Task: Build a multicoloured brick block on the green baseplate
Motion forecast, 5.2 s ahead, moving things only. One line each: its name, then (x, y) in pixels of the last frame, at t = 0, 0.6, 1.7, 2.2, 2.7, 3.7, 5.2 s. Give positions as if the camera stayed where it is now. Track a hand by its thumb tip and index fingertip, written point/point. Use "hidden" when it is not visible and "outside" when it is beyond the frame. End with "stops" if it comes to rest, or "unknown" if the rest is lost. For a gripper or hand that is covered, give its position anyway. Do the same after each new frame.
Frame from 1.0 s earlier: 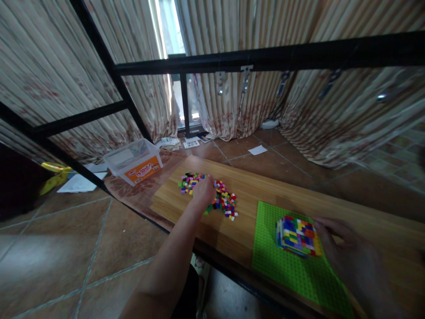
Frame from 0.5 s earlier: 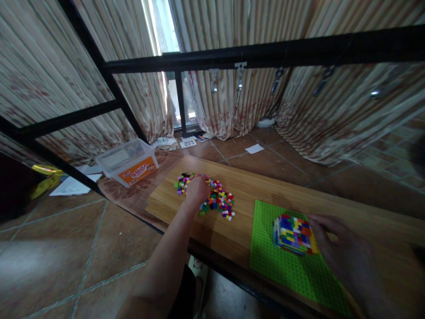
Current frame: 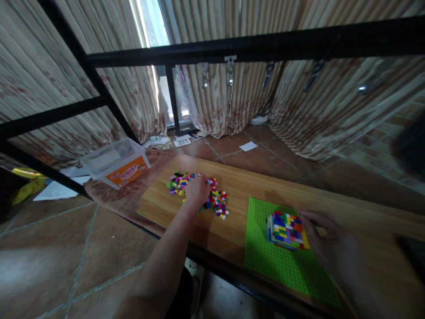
light blue brick: hidden (269, 203) (308, 230) (305, 231) (302, 233) (306, 235) (306, 235)
small yellow brick: hidden hidden hidden hidden hidden (297, 232) (319, 221)
left hand: (207, 184)/(207, 183) (263, 206)/(261, 205) (280, 220)/(282, 222) (285, 237)/(296, 235) (283, 245)/(297, 249) (298, 237)/(299, 233) (306, 228)/(303, 221)
right hand: (303, 219)/(298, 216) (315, 212)/(307, 208) (304, 234)/(298, 226) (311, 227)/(307, 220) (298, 225)/(295, 215) (314, 216)/(309, 215) (322, 224)/(315, 225)

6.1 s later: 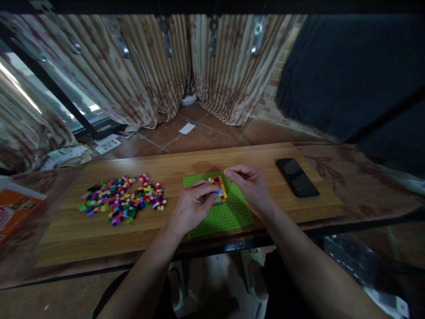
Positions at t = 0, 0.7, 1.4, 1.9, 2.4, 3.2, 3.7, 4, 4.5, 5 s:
small yellow brick: (225, 171) (225, 171) (227, 171) (220, 179) (211, 186) hidden hidden hidden hidden hidden
left hand: (217, 195)/(224, 192) (218, 194)/(222, 195) (220, 199)/(223, 196) (217, 199)/(221, 194) (204, 191)/(209, 189) (211, 194)/(214, 192) (211, 195)/(215, 192) (195, 188)/(199, 185) (127, 188)/(132, 182) (97, 186)/(101, 181)
right hand: (226, 172)/(225, 174) (226, 173)/(225, 174) (228, 171)/(227, 173) (221, 181)/(221, 180) (214, 186)/(212, 188) (216, 184)/(215, 181) (215, 183)/(216, 181) (215, 183)/(217, 181) (184, 213)/(178, 207) (143, 200)/(148, 186)

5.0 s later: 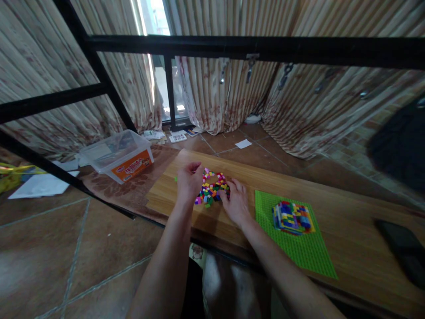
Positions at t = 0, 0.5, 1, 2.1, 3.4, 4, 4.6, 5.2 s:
handful of mixed bricks: hidden hidden hidden (289, 186) (306, 196) (272, 200) (269, 201) hidden
small dark brick: hidden hidden hidden hidden hidden hidden (329, 203) (304, 201)
left hand: (202, 168)/(202, 164) (210, 170)/(211, 168) (216, 170)/(216, 168) (291, 195)/(290, 185) (315, 199)/(311, 200) (267, 186)/(273, 186) (275, 194)/(279, 193) (298, 200)/(294, 205)
right hand: (220, 192)/(224, 182) (226, 185)/(224, 186) (224, 186)/(224, 186) (306, 190)/(294, 184) (321, 197)/(305, 198) (278, 204)/(279, 197) (334, 203)/(334, 199) (308, 206)/(303, 197)

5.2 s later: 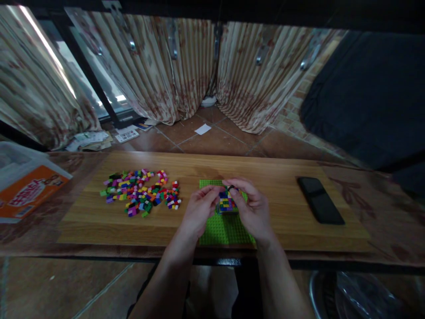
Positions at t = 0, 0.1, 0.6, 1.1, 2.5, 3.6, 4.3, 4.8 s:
left hand: (222, 188)/(223, 193) (225, 189)/(225, 195) (220, 189)/(216, 195) (211, 188)/(213, 191) (227, 191)/(221, 201) (225, 192)/(221, 197) (224, 192)/(220, 194) (194, 175)/(205, 182)
right hand: (232, 191)/(226, 184) (229, 192)/(222, 184) (222, 196)/(223, 185) (227, 196)/(223, 191) (234, 190)/(228, 188) (235, 191)/(228, 189) (233, 190)/(226, 189) (243, 185)/(238, 182)

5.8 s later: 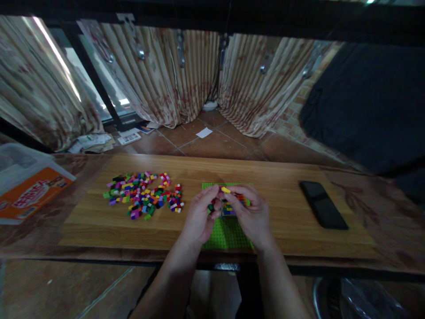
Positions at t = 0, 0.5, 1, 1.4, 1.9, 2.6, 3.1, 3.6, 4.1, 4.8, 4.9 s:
long yellow brick: (226, 190) (226, 192) (232, 191) (232, 190) (231, 194) (232, 198) (231, 198) (232, 193) stops
left hand: (220, 186)/(222, 193) (226, 191)/(223, 198) (224, 191)/(226, 194) (222, 192)/(225, 199) (230, 193)/(229, 203) (224, 195)/(222, 199) (227, 197)/(224, 199) stops
right hand: (227, 195)/(224, 192) (225, 196)/(222, 198) (234, 194)/(231, 193) (235, 194)/(236, 190) (231, 197)/(228, 193) (232, 200)/(230, 198) (231, 200)/(232, 197) (241, 193)/(242, 189) (233, 199)/(234, 189) stops

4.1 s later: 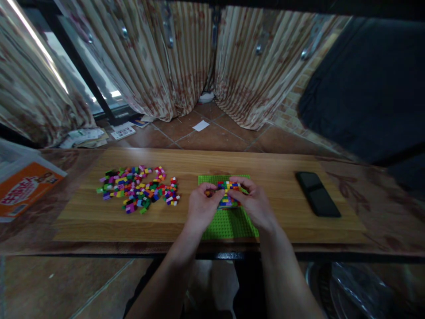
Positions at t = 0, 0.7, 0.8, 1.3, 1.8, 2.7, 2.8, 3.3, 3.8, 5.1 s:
handful of mixed bricks: hidden hidden hidden hidden (203, 192) (204, 200) (204, 201) hidden hidden hidden
small purple brick: hidden hidden hidden hidden (209, 182) (243, 175) (242, 177) (226, 188) (221, 189) hidden
left hand: (225, 191)/(219, 190) (226, 190)/(220, 190) (226, 190)/(219, 189) (216, 182)/(214, 190) (193, 174)/(209, 173) (211, 183)/(214, 184) (213, 184)/(215, 185) (219, 187)/(217, 190) (224, 190)/(220, 188) (217, 192)/(219, 188)
right hand: (228, 191)/(230, 181) (229, 189)/(230, 180) (229, 189)/(229, 180) (240, 181)/(240, 176) (224, 185)/(221, 181) (244, 179)/(246, 173) (244, 181)/(246, 174) (229, 191)/(223, 183) (227, 192)/(217, 177) (227, 190)/(218, 174)

